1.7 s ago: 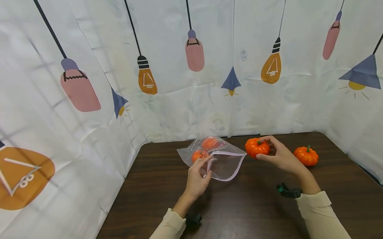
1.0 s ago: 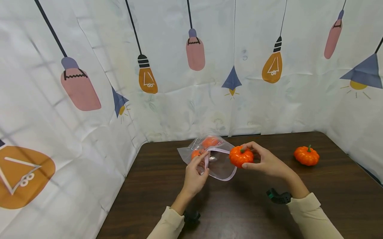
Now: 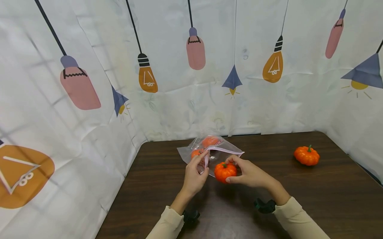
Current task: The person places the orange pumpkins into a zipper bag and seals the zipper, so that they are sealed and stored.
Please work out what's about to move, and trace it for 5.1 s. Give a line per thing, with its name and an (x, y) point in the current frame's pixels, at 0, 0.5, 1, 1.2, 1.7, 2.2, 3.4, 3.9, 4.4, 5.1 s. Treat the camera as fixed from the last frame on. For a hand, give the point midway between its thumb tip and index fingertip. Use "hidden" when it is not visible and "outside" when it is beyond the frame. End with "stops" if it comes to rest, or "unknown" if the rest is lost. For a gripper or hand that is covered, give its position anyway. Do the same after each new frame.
small orange pumpkin: (226, 173) (227, 172) (228, 166) (224, 166) (218, 160) stops
right hand: (220, 174) (221, 172) (225, 168) (229, 169) (234, 162) (259, 148) (289, 147) (301, 147) (313, 151) (310, 155)

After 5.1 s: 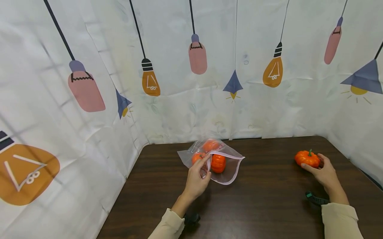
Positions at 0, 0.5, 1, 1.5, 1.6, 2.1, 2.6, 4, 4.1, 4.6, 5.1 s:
small orange pumpkin: (307, 159) (307, 160) (305, 159) (303, 157) (303, 156) (299, 152) (287, 149) (250, 154) (247, 156) (236, 165) (230, 174)
right hand: (310, 159) (309, 160) (308, 160) (306, 158) (305, 157) (301, 152) (288, 149) (248, 154) (245, 155) (233, 165) (227, 175)

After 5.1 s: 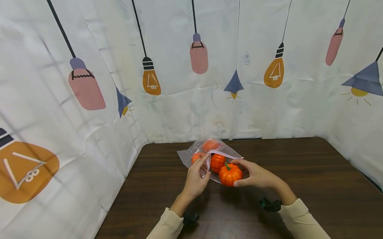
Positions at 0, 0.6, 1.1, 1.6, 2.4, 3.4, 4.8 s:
small orange pumpkin: (218, 162) (218, 162) (218, 162) (218, 162) (217, 158) (211, 152) (211, 153)
small orange pumpkin: (230, 175) (227, 175) (225, 173) (225, 171) (221, 174) (217, 172) (221, 169)
left hand: (205, 165) (205, 165) (207, 165) (208, 167) (209, 168) (214, 171) (228, 197)
right hand: (227, 175) (223, 175) (222, 173) (221, 172) (218, 175) (219, 175) (237, 165)

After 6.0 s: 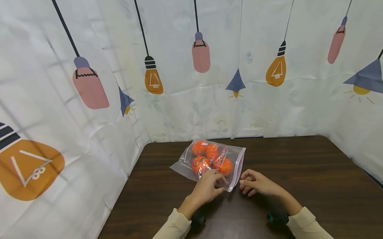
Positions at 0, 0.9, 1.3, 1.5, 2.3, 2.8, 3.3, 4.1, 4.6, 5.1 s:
clear plastic zipper bag: (211, 163) (211, 163) (211, 162) (211, 162) (211, 163) (213, 163) (213, 163) (214, 164) (218, 164) (223, 164)
small orange pumpkin: (213, 152) (213, 152) (212, 151) (212, 151) (213, 152) (215, 152) (215, 152) (216, 153) (221, 153) (226, 153)
small orange pumpkin: (224, 167) (224, 166) (224, 166) (224, 165) (225, 165) (228, 166) (228, 167) (229, 167) (232, 168) (236, 168)
left hand: (221, 190) (224, 190) (225, 189) (226, 189) (227, 189) (227, 189) (226, 189) (226, 193) (227, 196) (228, 197)
right hand: (237, 183) (228, 187) (229, 184) (229, 184) (233, 178) (235, 177) (232, 184) (233, 182) (236, 179) (243, 174)

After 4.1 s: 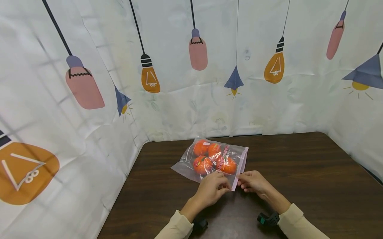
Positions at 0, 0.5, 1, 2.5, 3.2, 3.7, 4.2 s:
clear plastic zipper bag: (213, 163) (216, 163) (221, 163) (228, 166) stops
small orange pumpkin: (215, 151) (219, 152) (224, 151) (231, 153) stops
small orange pumpkin: (227, 165) (231, 167) (234, 166) (241, 170) stops
left hand: (225, 192) (226, 195) (227, 196) (229, 201) stops
right hand: (232, 181) (235, 177) (242, 172) (259, 163) (264, 162) (262, 163) (257, 168)

